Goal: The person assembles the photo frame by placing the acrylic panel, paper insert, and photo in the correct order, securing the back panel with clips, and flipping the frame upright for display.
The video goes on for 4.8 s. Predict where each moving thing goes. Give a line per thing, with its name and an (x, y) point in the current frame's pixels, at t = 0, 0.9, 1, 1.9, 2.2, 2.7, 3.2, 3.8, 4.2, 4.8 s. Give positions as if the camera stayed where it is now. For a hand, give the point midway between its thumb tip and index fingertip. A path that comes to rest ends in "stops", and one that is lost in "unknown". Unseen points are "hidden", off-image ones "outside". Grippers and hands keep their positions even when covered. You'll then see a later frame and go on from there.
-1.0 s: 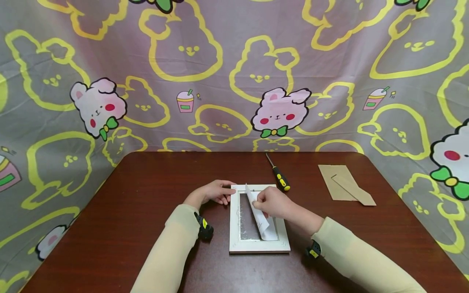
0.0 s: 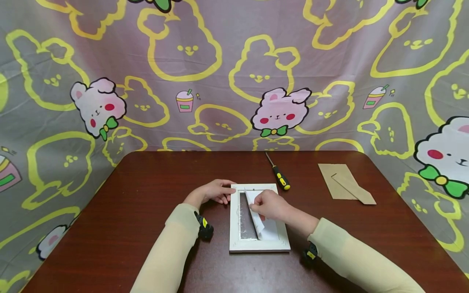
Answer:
right hand: (255, 212) (249, 217) (248, 217) (246, 219) (243, 215) (241, 211) (243, 206) (270, 193) (288, 186) (314, 172)

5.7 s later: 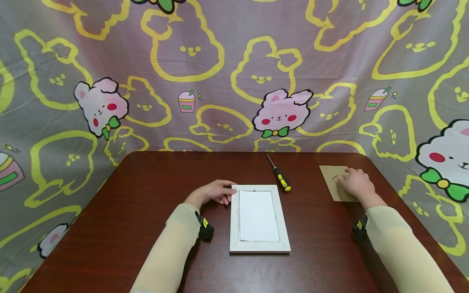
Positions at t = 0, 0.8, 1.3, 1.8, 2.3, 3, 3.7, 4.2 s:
right hand: (344, 175) (346, 179) (341, 180) (339, 182) (341, 186) (342, 185) (344, 185) (347, 179)

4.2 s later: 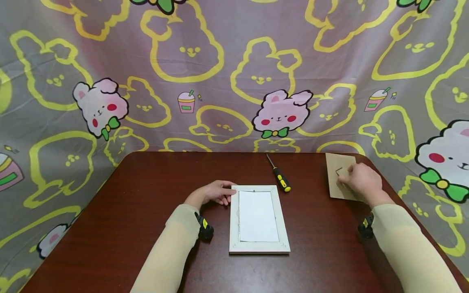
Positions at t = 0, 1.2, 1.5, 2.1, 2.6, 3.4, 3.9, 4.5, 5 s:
brown cardboard back panel with stand: (346, 177) (320, 163) (307, 163) (283, 170) (271, 175) (256, 184) (255, 189) (258, 196) (257, 199)
right hand: (347, 179) (321, 164) (309, 162) (284, 169) (272, 175) (256, 184) (254, 189) (257, 193) (256, 197)

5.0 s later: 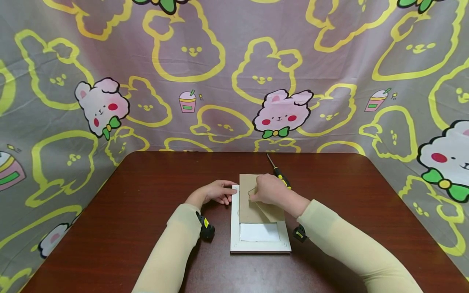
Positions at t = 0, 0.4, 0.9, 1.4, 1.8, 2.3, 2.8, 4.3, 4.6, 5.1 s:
brown cardboard back panel with stand: (258, 199) (258, 201) (257, 207) (258, 209) (258, 212) stops
right hand: (257, 196) (256, 199) (256, 203) (256, 206) (257, 208) (257, 210) (257, 211) (256, 215) stops

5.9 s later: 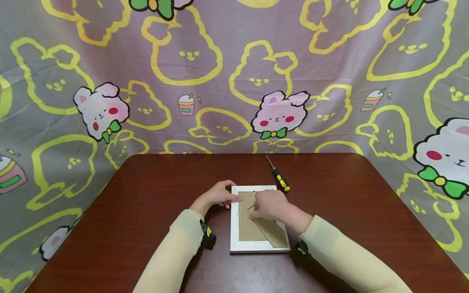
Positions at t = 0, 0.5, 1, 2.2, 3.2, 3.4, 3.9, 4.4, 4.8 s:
black and yellow screwdriver: (277, 174) (277, 174) (276, 173) (301, 168) (307, 196) (306, 206) (303, 220) (307, 233) (306, 233)
right hand: (254, 214) (272, 181) (282, 173) (302, 170) (306, 197) (303, 206) (302, 222) (305, 234) (305, 234)

